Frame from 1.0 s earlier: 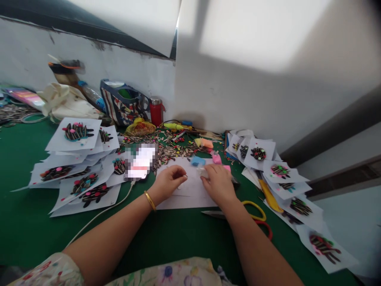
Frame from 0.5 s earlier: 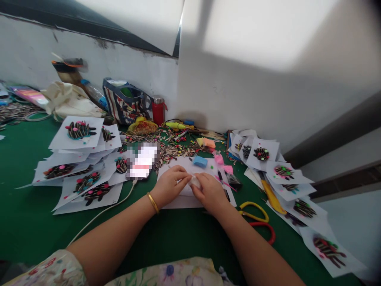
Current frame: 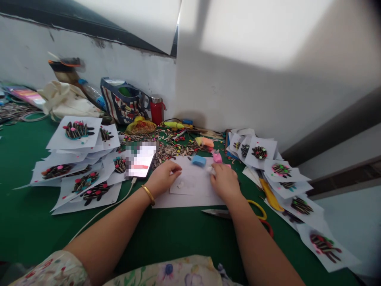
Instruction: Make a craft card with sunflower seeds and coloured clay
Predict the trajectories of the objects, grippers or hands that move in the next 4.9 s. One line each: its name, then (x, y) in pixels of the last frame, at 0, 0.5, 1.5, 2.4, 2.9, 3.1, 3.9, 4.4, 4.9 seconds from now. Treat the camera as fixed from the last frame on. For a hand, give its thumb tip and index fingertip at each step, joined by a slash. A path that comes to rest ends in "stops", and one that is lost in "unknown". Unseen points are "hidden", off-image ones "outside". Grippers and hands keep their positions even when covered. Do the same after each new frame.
small white paper card: (185, 183) (188, 182) (182, 156) (182, 165) (169, 168) (176, 171) stops
small white clay piece: (180, 185) (181, 178) (184, 163) (186, 174) (184, 181) stops
left hand: (180, 172)/(182, 170) (180, 180)/(183, 169) (176, 166)/(177, 160) (183, 188)/(188, 183) (182, 195)/(183, 188) (182, 198)/(183, 190) (182, 193)/(179, 190) (180, 189)/(182, 178) (181, 190)/(183, 178)
right hand: (214, 174)/(212, 166) (236, 169)/(232, 167) (227, 181)/(228, 181) (228, 182)/(227, 179) (232, 177)/(229, 178) (236, 178)/(235, 179) (196, 183)/(194, 184) (196, 181)/(192, 181) (190, 182)/(187, 181)

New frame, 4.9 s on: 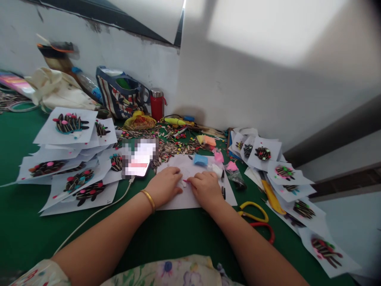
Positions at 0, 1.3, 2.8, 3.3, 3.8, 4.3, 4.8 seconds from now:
small white paper card: (185, 179) (185, 179) (192, 183) (198, 187) stops
pink sculpting tool: (187, 181) (188, 182) (194, 183) stops
left hand: (181, 190)/(183, 178) (181, 190)/(183, 179) (186, 192)/(188, 177) (187, 192)/(189, 178) (187, 192)/(188, 178) (188, 192)/(188, 179) (188, 193)/(193, 186)
right hand: (191, 182)/(188, 181) (192, 183)/(190, 183) (198, 186)/(194, 186) (199, 185)/(194, 185) (200, 186)/(196, 186) stops

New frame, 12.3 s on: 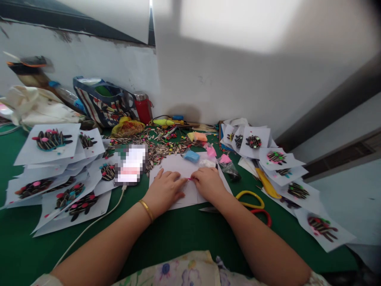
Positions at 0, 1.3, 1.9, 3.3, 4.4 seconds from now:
small white paper card: (189, 191) (189, 191) (189, 191) (186, 200) (186, 200)

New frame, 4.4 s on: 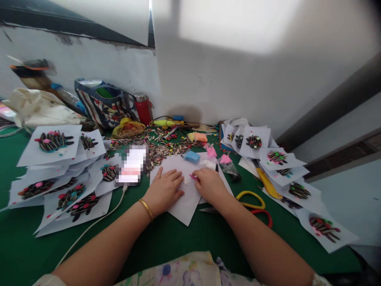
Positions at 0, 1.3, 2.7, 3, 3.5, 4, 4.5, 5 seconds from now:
small white paper card: (186, 200) (185, 199) (191, 193) stops

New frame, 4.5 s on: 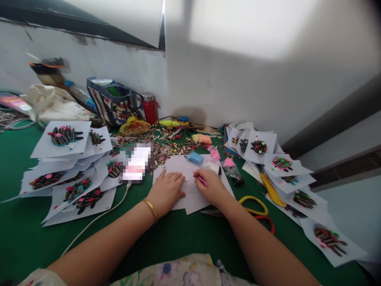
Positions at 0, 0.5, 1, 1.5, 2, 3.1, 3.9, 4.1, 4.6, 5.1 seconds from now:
pink sculpting tool: (202, 181) (197, 184) (190, 181) (198, 179) (195, 182) (193, 181) (192, 180) (193, 180) (194, 179) (196, 177)
right hand: (197, 180)/(193, 179) (196, 184)/(192, 184) (195, 186)/(191, 185) (194, 179)/(190, 178) (193, 181)/(187, 177) (191, 181)/(185, 179) (191, 181)/(185, 179) (192, 180)/(186, 178) (192, 179)/(185, 177) (194, 176)/(188, 173)

